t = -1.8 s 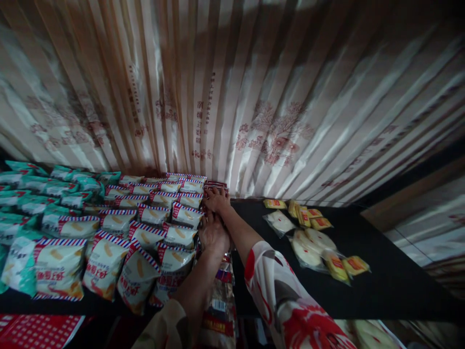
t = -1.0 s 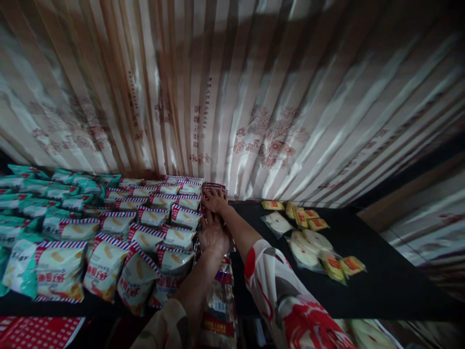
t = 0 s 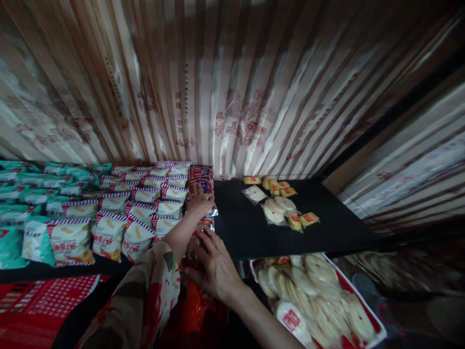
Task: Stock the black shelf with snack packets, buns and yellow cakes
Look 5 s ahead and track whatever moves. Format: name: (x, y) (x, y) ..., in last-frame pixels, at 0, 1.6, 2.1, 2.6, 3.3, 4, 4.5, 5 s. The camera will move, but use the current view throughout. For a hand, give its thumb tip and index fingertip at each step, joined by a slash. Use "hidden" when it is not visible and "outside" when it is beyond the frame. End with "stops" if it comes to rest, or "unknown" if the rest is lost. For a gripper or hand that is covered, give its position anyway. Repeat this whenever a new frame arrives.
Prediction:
red and silver snack packet: (200, 242) (198, 250) (200, 248) (200, 245) (197, 249) (191, 249) stops
left hand: (211, 196)/(200, 187) (196, 275)/(193, 249) (199, 283)/(193, 257) (200, 282)/(194, 256) (194, 288)/(191, 262) unknown
right hand: (188, 270)/(188, 245) (223, 197)/(223, 193) unknown

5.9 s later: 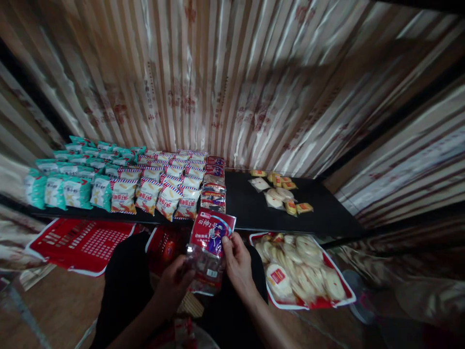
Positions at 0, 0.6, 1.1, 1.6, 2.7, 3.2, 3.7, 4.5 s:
red and silver snack packet: (209, 250) (233, 218) (214, 201) (213, 202) (216, 204) stops
red and silver snack packet: hidden hidden hidden hidden (191, 248) (189, 248) (186, 255) (215, 222)
left hand: (195, 268)/(196, 266) (221, 238)/(220, 225) (205, 221)/(203, 208) (205, 221)/(202, 209) (188, 239)/(189, 239) unknown
right hand: (224, 239)/(219, 239) (240, 221)/(244, 212) (221, 202)/(229, 191) (220, 203)/(224, 194) (201, 251)/(196, 247) (196, 241)/(195, 242) (194, 255)/(196, 239) (227, 213)/(225, 211)

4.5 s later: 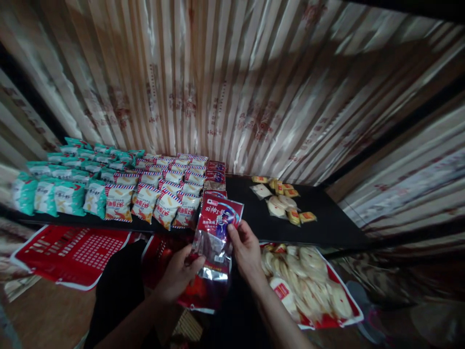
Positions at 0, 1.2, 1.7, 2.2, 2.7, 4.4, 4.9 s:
red and silver snack packet: (217, 236) (217, 186) (216, 182) stops
left hand: (207, 256)/(206, 258) (217, 205)/(218, 195) stops
right hand: (230, 226)/(227, 223) (225, 175)/(224, 175) (224, 176)/(227, 169) (208, 178)/(209, 174) (208, 179)/(209, 175) unknown

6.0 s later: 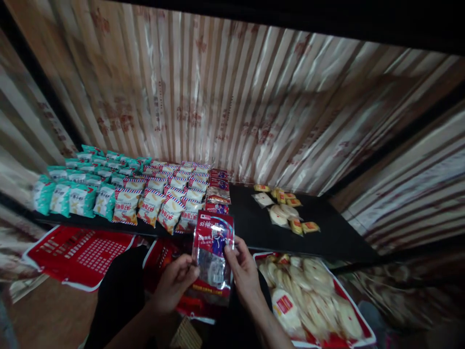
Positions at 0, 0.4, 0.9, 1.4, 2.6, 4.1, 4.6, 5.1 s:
red and silver snack packet: (213, 257) (238, 207) (230, 174) (220, 175) (217, 173) (217, 180) stops
red and silver snack packet: hidden hidden hidden hidden hidden (184, 260) (189, 264) (187, 273)
left hand: (200, 269)/(200, 270) (226, 219)/(223, 205) (227, 196)/(231, 184) (226, 189)/(222, 179) (226, 185)/(223, 181) (182, 257)/(182, 260) unknown
right hand: (227, 247)/(224, 238) (247, 208)/(253, 198) (235, 176)/(239, 171) (228, 176)/(226, 173) (224, 173)/(222, 174) (204, 258)/(206, 256) (199, 264)/(198, 265) (196, 269)/(196, 272)

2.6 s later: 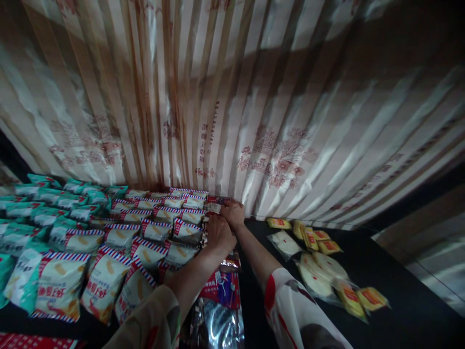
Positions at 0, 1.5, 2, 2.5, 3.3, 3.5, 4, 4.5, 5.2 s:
red and silver snack packet: (214, 209) (214, 221) (214, 221) (214, 221) (214, 221) (214, 221) (214, 221) hidden hidden
red and silver snack packet: hidden outside outside outside outside (260, 327) (232, 224) (218, 215) (213, 213)
left hand: (228, 231)/(224, 221) outside unknown
right hand: (224, 206)/(221, 206) outside outside outside outside (271, 326)/(272, 286) (238, 220)/(244, 209) (228, 212)/(226, 208) (221, 210)/(217, 210)

